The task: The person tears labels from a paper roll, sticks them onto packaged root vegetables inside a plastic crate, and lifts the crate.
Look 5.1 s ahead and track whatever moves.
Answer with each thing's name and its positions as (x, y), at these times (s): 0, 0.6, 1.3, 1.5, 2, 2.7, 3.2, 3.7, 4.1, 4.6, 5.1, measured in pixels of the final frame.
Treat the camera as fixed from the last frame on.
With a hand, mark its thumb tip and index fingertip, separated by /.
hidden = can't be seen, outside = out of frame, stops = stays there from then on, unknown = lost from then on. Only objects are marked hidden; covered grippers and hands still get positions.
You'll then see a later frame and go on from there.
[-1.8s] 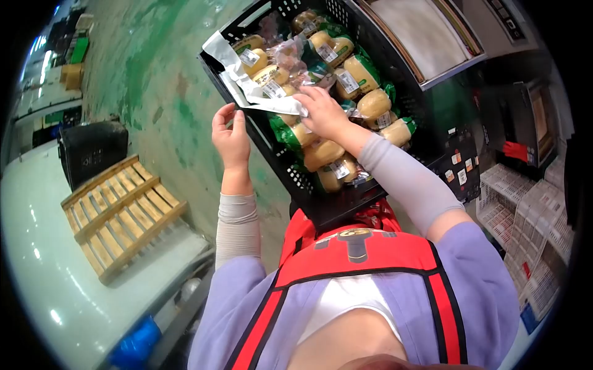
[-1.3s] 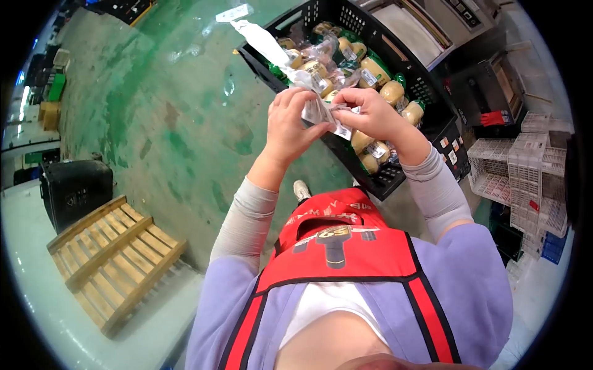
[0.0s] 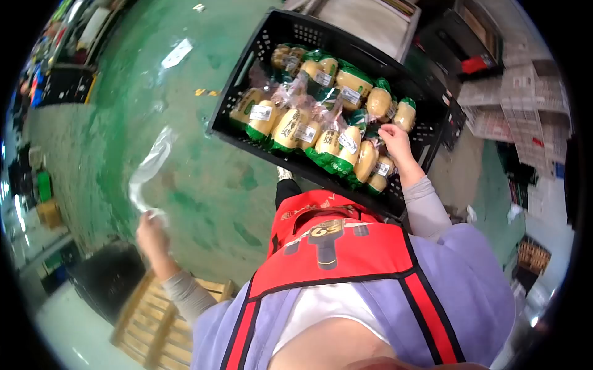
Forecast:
white label strip: (146, 171) (252, 142) (254, 143) (258, 150) (243, 155) (224, 138) (230, 131) (218, 142) (218, 127) (218, 112) (192, 132)
bag of potatoes: (347, 150) (347, 150) (344, 144) (358, 155) (395, 172) (395, 167) (353, 60) (269, 61) (278, 50) stops
bag of potatoes: (289, 128) (289, 128) (289, 128) (289, 128) (289, 128) (293, 121) (318, 137) (296, 129) (303, 123) (325, 133) (319, 57)
left hand: (158, 219)/(152, 213) (335, 161)/(332, 134) (334, 160)/(327, 127) (340, 171)/(340, 138) (315, 149)/(305, 126) (309, 126)/(289, 114) (311, 142)/(306, 113) (292, 146)/(284, 116) (298, 139)/(298, 114) (287, 114)/(284, 87) (261, 115)/(251, 91)
right hand: (377, 132)/(378, 129) (361, 162)/(368, 164) (348, 156)/(354, 157) (365, 154)/(368, 152) (390, 175)/(416, 176) (390, 172)/(418, 169) (373, 77)/(362, 49) (276, 51)/(261, 55) (319, 110)/(303, 100) (347, 142)/(343, 136) (327, 76)/(322, 76)

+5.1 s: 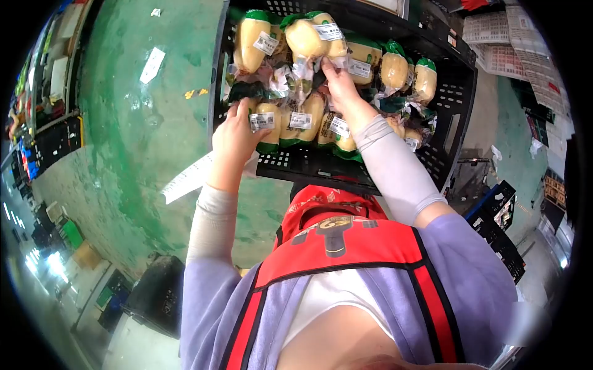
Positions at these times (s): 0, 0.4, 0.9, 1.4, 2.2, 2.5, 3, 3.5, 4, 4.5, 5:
white label strip: (195, 176) (192, 180) (192, 155) (255, 184) (258, 178) (246, 190) (258, 193) (233, 168) (271, 141) (206, 157) (274, 131)
bag of potatoes: (313, 41) (319, 49) (335, 46) stops
bag of potatoes: (263, 125) (263, 125) (263, 125) (266, 128) (264, 117) (273, 128) (389, 102) (373, 61) (376, 55) stops
bag of potatoes: (345, 135) (345, 135) (345, 135) (345, 135) (345, 135) (345, 135) (345, 135) (345, 135) (388, 141) stops
left hand: (264, 128)/(243, 103) (263, 109)/(236, 104) (251, 94)/(251, 97) (252, 140)/(240, 140) (258, 150)/(243, 139) (239, 162)/(222, 151) (254, 160)/(242, 148) (314, 91)/(291, 80) (299, 73)/(279, 62) (290, 137)/(274, 132) (355, 134)/(343, 119)
right hand: (328, 57)/(322, 57) (334, 68)/(347, 61) (327, 70)/(322, 68) (288, 123)/(294, 117) (250, 119)/(264, 111) (271, 132)/(274, 115) (414, 107)/(391, 89) (378, 60)/(356, 51) (403, 129)/(410, 116) (387, 138)/(406, 122) (378, 140)/(399, 125)

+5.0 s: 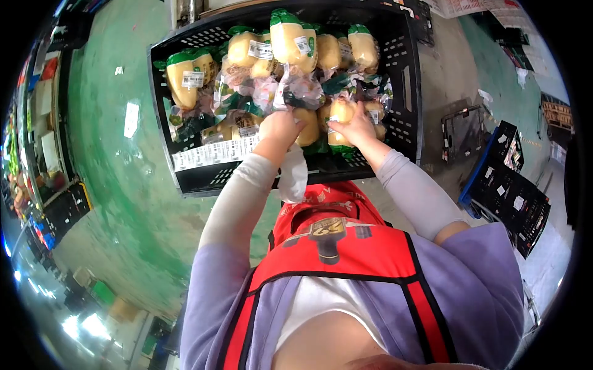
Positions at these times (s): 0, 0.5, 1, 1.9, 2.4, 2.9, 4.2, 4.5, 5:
white label strip: (227, 151) (302, 164) (293, 166) (246, 181) (217, 173) (236, 104) (364, 161) (360, 141) (360, 122)
left hand: (304, 127)/(289, 118) (316, 119)/(291, 105) (303, 123)/(280, 107) (246, 146)/(232, 147) (155, 141)/(164, 134) (200, 175)/(227, 153) (401, 177)/(414, 146) (376, 119)/(379, 99) (383, 140)/(385, 124)
right hand: (331, 125)/(352, 101) (332, 124)/(361, 102) (327, 125)/(353, 105) (296, 143)/(299, 140) (231, 194)/(220, 177) (297, 28)/outside (468, 129)/(441, 110) (397, 143)/(384, 131) (415, 109)/(402, 102)

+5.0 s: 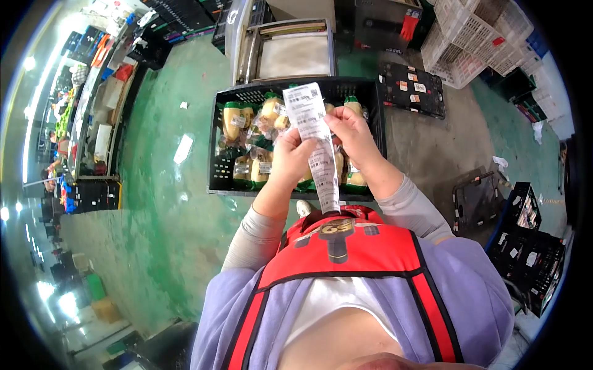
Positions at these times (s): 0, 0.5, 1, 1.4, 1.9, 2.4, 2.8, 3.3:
black plastic crate: (298, 139) (298, 139) (298, 139) (298, 139) (298, 139) (298, 139) (302, 142) (309, 147)
white label strip: (315, 141) (315, 133) (310, 122) (310, 139) (298, 166) stops
left hand: (316, 140)/(319, 133) (308, 130)/(308, 131) (324, 156)/(328, 150) (297, 162)/(284, 152) (267, 160)/(267, 140) (214, 145)/(202, 137) (218, 143)/(216, 145) (221, 137)/(219, 137)
right hand: (329, 119)/(326, 119) (325, 144)/(321, 141) (323, 137)/(323, 138) (343, 165)/(345, 163) (340, 165)/(342, 157) (324, 120)/(331, 106) (378, 143)/(385, 150) (382, 164)/(388, 175)

